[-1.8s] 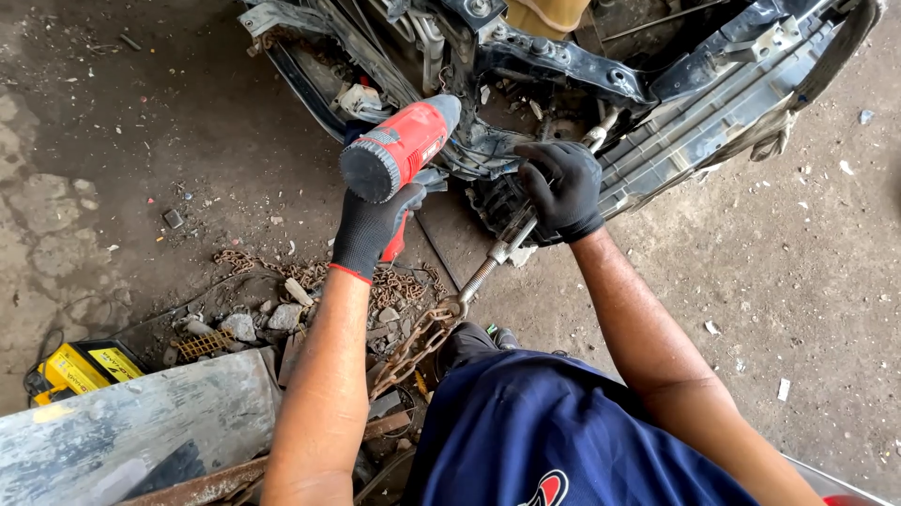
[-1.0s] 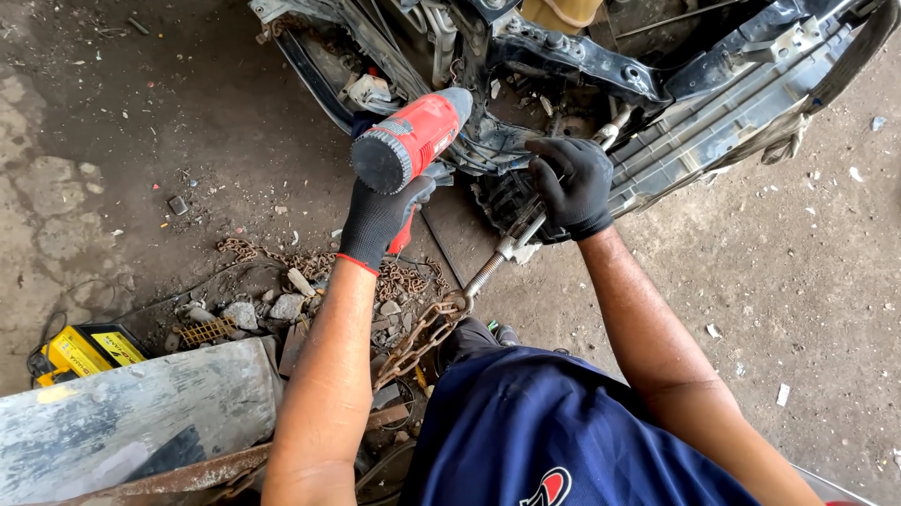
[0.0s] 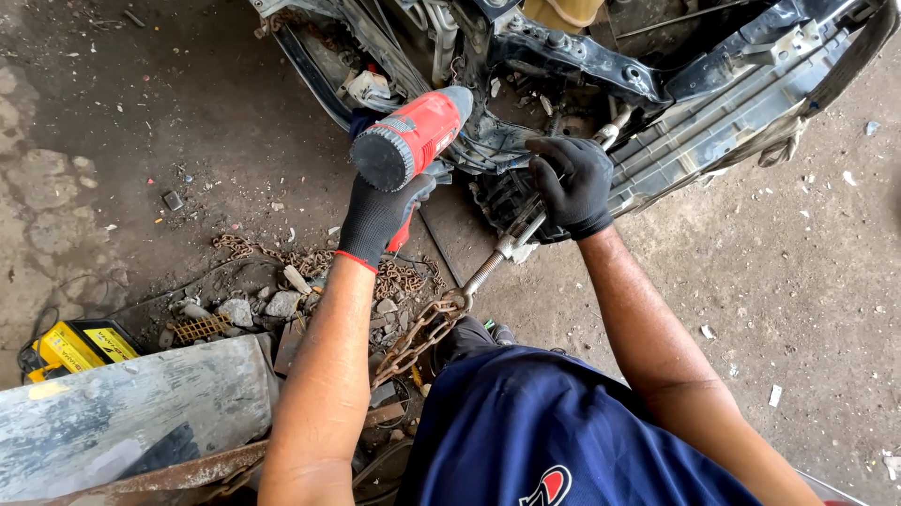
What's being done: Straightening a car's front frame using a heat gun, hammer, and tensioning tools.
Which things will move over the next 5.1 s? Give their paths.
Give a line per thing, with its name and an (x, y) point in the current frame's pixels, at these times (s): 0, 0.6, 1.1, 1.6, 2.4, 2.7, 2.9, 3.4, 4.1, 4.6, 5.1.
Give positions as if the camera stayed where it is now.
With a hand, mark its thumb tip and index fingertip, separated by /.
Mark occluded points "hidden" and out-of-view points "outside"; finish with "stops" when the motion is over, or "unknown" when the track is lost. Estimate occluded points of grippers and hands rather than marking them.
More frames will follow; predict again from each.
red heat gun: (411, 136) (412, 136) (411, 137) (408, 137) (411, 131) (418, 132) (426, 140) (443, 161) (434, 162) (434, 156) (427, 153)
wooden-handled hammer: hidden hidden hidden hidden hidden hidden hidden (853, 52) (597, 249) (561, 166) (588, 131)
left hand: (428, 180)/(422, 168) (431, 181)/(427, 174) (430, 182)/(426, 173) (428, 182)/(423, 176) (436, 179)/(426, 165) (443, 178)/(436, 169) (453, 183)/(431, 160) (467, 207)/(439, 181) (457, 206)/(440, 186) (460, 202)/(435, 174) (458, 200)/(441, 183)

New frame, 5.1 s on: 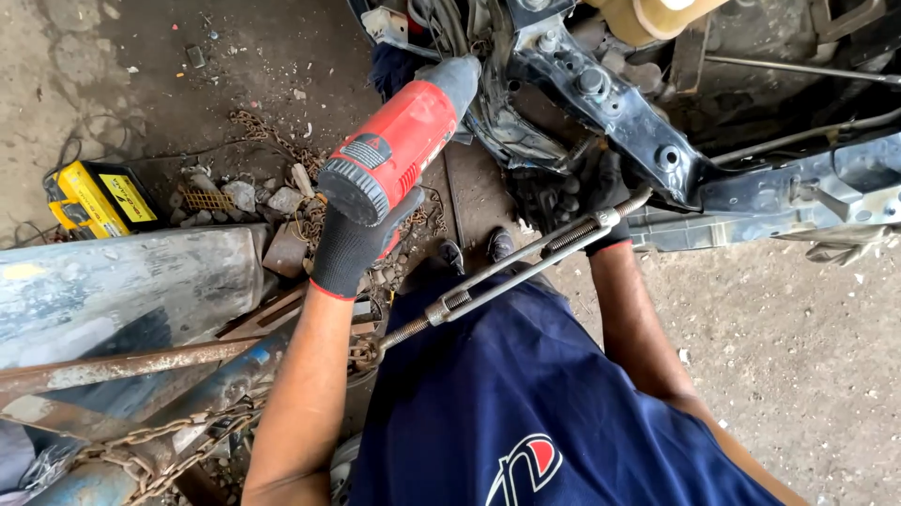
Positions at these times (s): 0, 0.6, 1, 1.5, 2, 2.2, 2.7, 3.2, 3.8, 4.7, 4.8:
red heat gun: (398, 139) (407, 134) (395, 141) (399, 139) (409, 136) (408, 141) (411, 135) (419, 136) stops
wooden-handled hammer: (608, 152) (577, 143) (646, 125) (581, 143) (589, 153) (663, 127) (578, 146) (573, 147) (569, 146) (625, 136) (562, 146)
left hand: (418, 202)/(407, 176) (424, 197)/(408, 168) (414, 199)/(409, 179) (418, 198)/(406, 167) (427, 196)/(407, 157) (427, 199)/(410, 161) (428, 196)/(398, 147) (437, 196)/(415, 154) (435, 191)/(421, 156) (431, 189)/(407, 141) (435, 191)/(411, 145)
right hand: (579, 150)/(556, 174) (590, 141)/(560, 171) (636, 152)/(596, 164) (596, 145)/(565, 165) (607, 155)/(576, 175) (641, 154)/(608, 152) (573, 148)/(546, 182) (591, 148)/(563, 177) (587, 146)/(559, 176) (588, 173)/(570, 199) (589, 155)/(571, 182)

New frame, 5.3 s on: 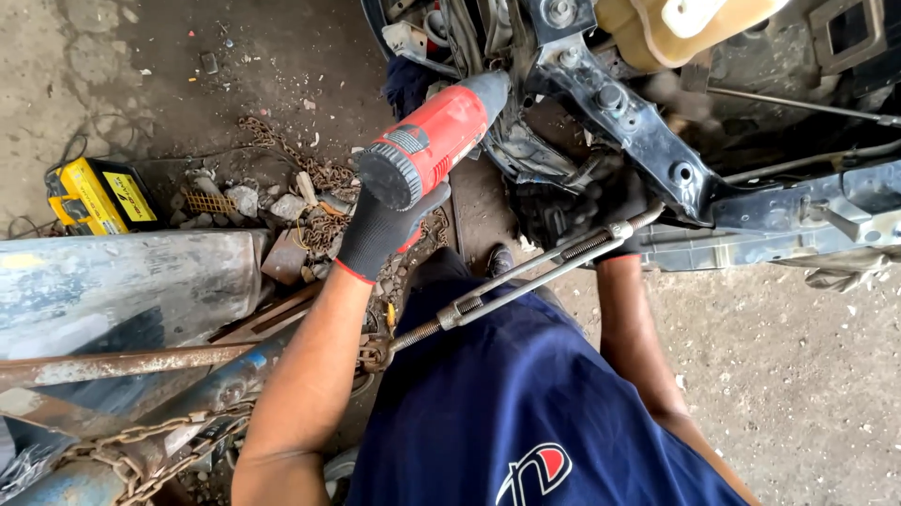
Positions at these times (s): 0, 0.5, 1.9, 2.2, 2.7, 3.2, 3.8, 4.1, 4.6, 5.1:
red heat gun: (431, 139) (425, 139) (401, 125) (401, 130) (419, 158) (418, 152) (418, 150) (419, 152) (412, 159) (407, 162)
wooden-handled hammer: (636, 157) (658, 143) (602, 161) (601, 159) (602, 164) (601, 165) (602, 161) (598, 169) (585, 175) (581, 180)
left hand: (445, 197)/(426, 153) (441, 196)/(421, 150) (414, 180)/(415, 164) (412, 182)/(412, 168) (425, 202)/(425, 185) (425, 197)/(422, 179) (423, 195)/(419, 178) (421, 197)/(419, 177) (416, 205)/(415, 180) (410, 207)/(407, 183)
right hand: (591, 170)/(579, 192) (642, 164)/(605, 177) (602, 172)/(585, 188) (601, 171)/(584, 187) (602, 169)/(580, 188) (599, 170)/(585, 180) (601, 169)/(584, 177) (598, 176)/(580, 182) (580, 182)/(565, 189) (584, 186)/(567, 194)

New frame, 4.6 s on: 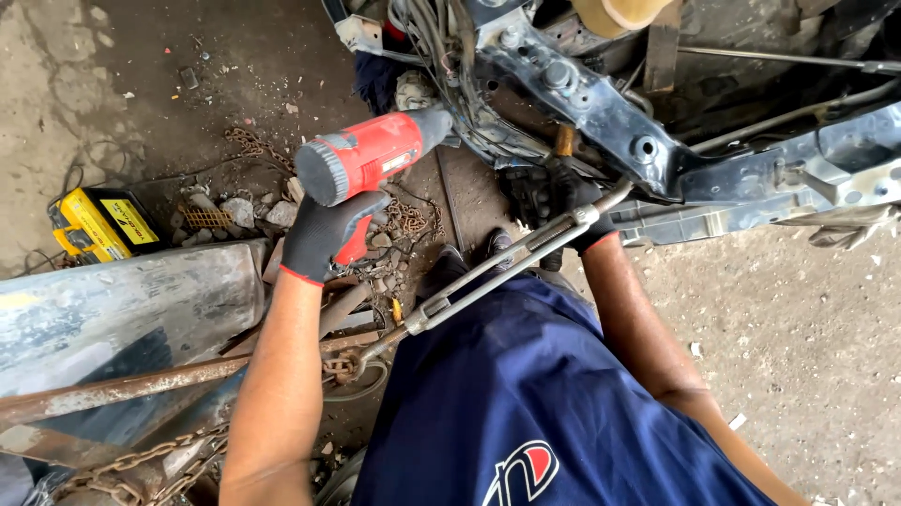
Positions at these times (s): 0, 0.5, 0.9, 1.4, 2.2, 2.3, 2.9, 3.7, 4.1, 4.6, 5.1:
red heat gun: (372, 153) (368, 157) (369, 161) (376, 161) (374, 157) (375, 159) (384, 157) (402, 154) (392, 146) (397, 145) (413, 143)
wooden-handled hammer: (563, 152) (559, 158) (557, 156) (553, 146) (557, 141) (566, 139) (556, 160) (575, 172) (543, 151) (542, 153) (568, 140)
left hand: (379, 201)/(378, 174) (374, 203)/(371, 179) (376, 208)/(373, 189) (384, 207)/(381, 190) (383, 207)/(380, 183) (385, 206)/(384, 185) (389, 205)/(383, 180) (410, 200)/(401, 180) (405, 193)/(397, 161) (409, 189)/(400, 158) (421, 181)/(413, 150)
right hand: (558, 159)/(544, 168) (562, 164)/(545, 173) (558, 159)/(542, 171) (554, 154)/(537, 168) (550, 150)/(545, 152) (558, 141)/(549, 148) (540, 191)/(543, 189) (552, 200)/(565, 199) (539, 177)/(557, 181) (535, 176)/(549, 183) (554, 163)/(557, 167)

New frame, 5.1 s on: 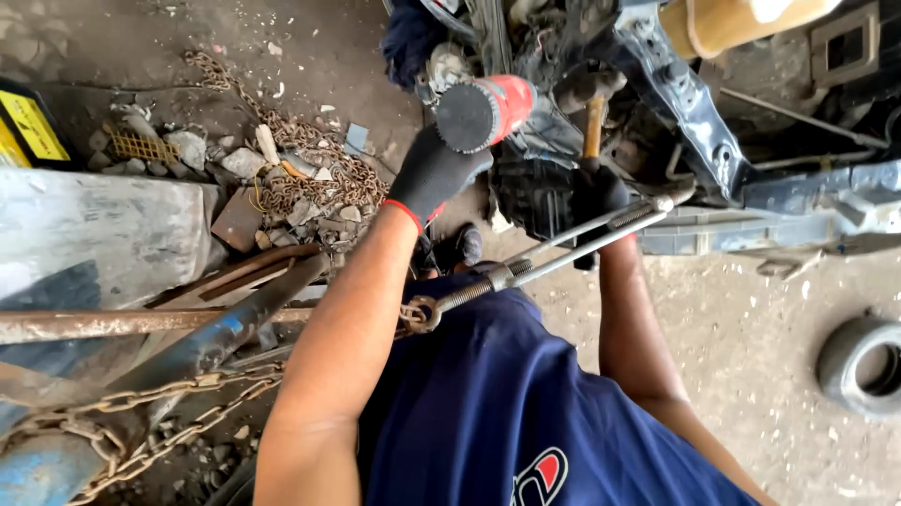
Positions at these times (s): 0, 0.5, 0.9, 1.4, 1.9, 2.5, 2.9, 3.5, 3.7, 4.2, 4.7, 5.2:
red heat gun: (487, 111) (496, 105) (509, 114) (513, 105) (520, 101) (487, 93) (458, 83) (478, 104) (489, 108) (521, 137) (477, 82) (504, 71)
wooden-handled hammer: (591, 149) (586, 157) (600, 165) (597, 169) (618, 165) (590, 192) (611, 182) (616, 158) (623, 158) (620, 166) (620, 166) (627, 177)
left hand: (486, 150)/(482, 118) (496, 152)/(493, 127) (504, 154)/(502, 127) (510, 155)/(505, 129) (515, 157)/(513, 126) (483, 146)/(481, 108) (462, 138)/(441, 85) (476, 148)/(470, 103) (476, 150)/(480, 116) (495, 170)/(498, 120) (474, 139)/(465, 81) (494, 129)/(496, 108)
right hand: (575, 167)/(574, 171) (593, 164)/(594, 156) (589, 176)/(581, 181) (602, 175)/(592, 181) (604, 178)/(598, 184) (588, 211)/(579, 221) (613, 207)/(606, 214) (617, 173)/(608, 173) (621, 174)/(612, 179) (615, 196)/(611, 194) (612, 195)/(608, 199) (609, 198)/(608, 206)

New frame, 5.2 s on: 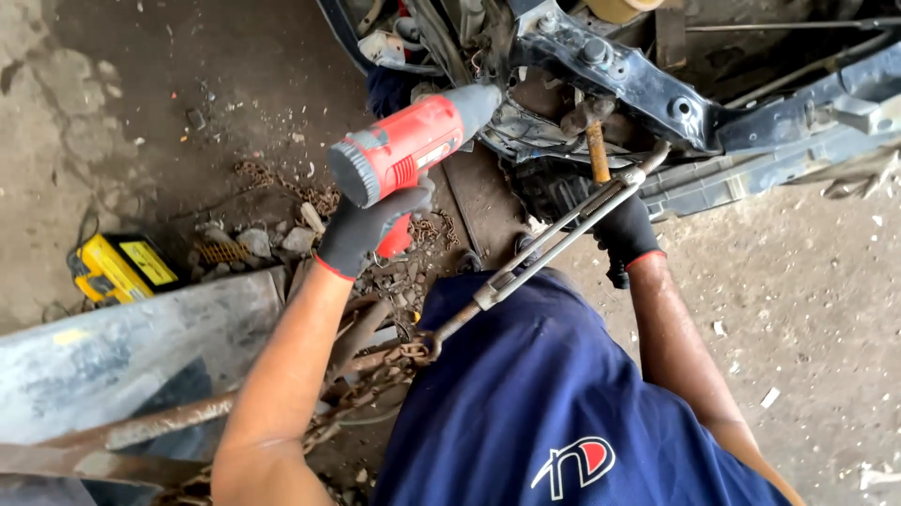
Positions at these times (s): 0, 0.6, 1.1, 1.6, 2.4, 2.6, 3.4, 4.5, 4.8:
red heat gun: (412, 142) (404, 131) (406, 137) (417, 133) (416, 131) (417, 125) (406, 116) (428, 128) (431, 123)
wooden-handled hammer: (600, 170) (596, 180) (609, 186) (612, 185) (608, 188) (611, 183) (589, 159) (596, 169) (600, 171)
left hand: (422, 196)/(421, 173) (407, 182)/(416, 163) (413, 185)/(421, 165) (424, 180)/(430, 162) (426, 179)/(433, 163) (425, 175)/(435, 159) (418, 168)/(429, 150) (437, 176)/(447, 161) (437, 175)/(447, 160)
right hand: (588, 197)/(592, 204) (587, 193)/(587, 214) (597, 198)/(603, 203) (598, 197)/(604, 202) (596, 201)/(602, 208) (608, 199)/(593, 191) (573, 191)/(581, 188) (585, 182)/(582, 199) (588, 186)/(589, 202)

